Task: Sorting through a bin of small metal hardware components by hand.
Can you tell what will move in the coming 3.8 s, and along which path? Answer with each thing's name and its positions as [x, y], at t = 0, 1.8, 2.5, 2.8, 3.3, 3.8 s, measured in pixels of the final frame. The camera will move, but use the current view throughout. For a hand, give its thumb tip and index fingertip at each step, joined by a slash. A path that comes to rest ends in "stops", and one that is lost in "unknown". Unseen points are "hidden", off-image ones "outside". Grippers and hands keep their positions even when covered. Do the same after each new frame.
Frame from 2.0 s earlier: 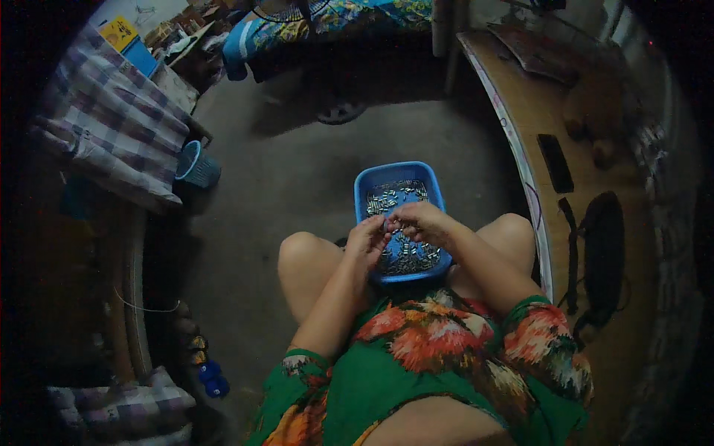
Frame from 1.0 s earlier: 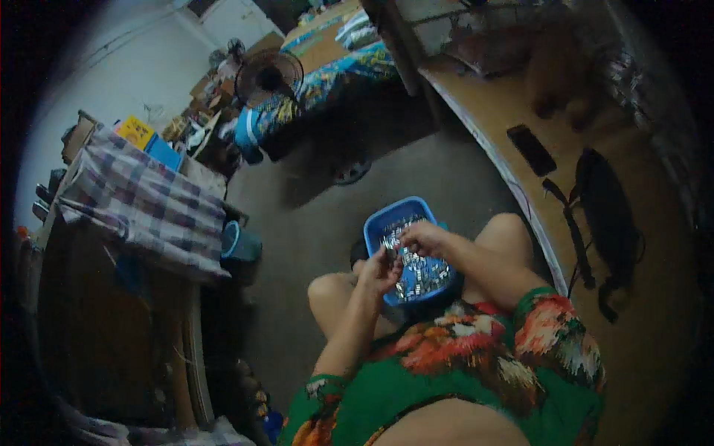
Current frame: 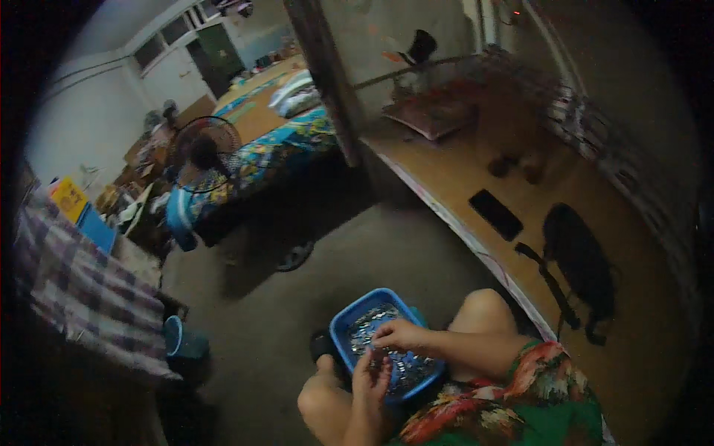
right hand: [372, 343]/[373, 344] [375, 352]/[375, 349] [383, 337]/[380, 338] [380, 347]/[382, 348] [387, 337]/[383, 336] [387, 338]/[386, 337]

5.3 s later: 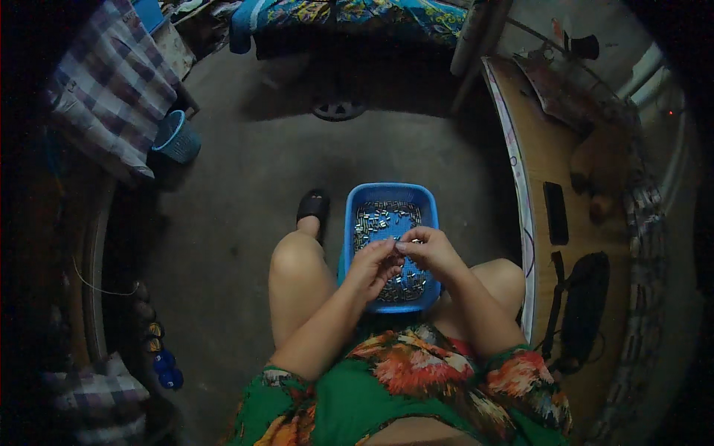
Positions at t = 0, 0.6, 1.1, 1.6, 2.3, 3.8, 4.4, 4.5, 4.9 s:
right hand: [400, 246]/[403, 245] [401, 242]/[400, 243] [402, 239]/[400, 241] [410, 235]/[406, 236] [407, 235]/[402, 235] [398, 244]/[398, 243] [398, 247]/[400, 244] stops

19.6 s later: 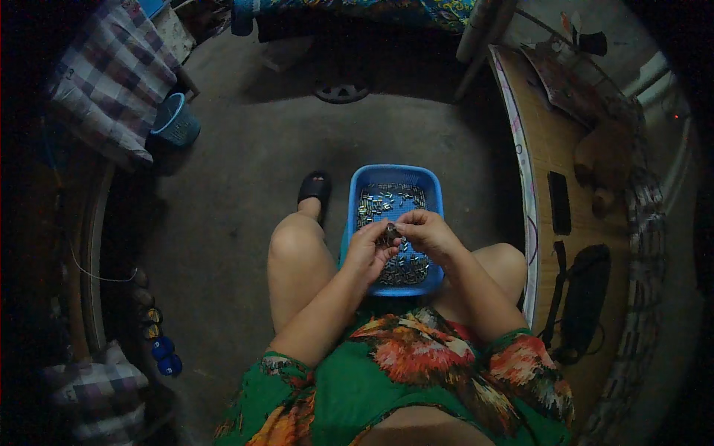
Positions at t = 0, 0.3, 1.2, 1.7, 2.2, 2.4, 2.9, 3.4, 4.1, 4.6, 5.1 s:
left hand: [383, 221]/[391, 225] [383, 219]/[390, 225] [389, 220]/[399, 228] [396, 227]/[401, 230] [384, 219]/[395, 222] stops

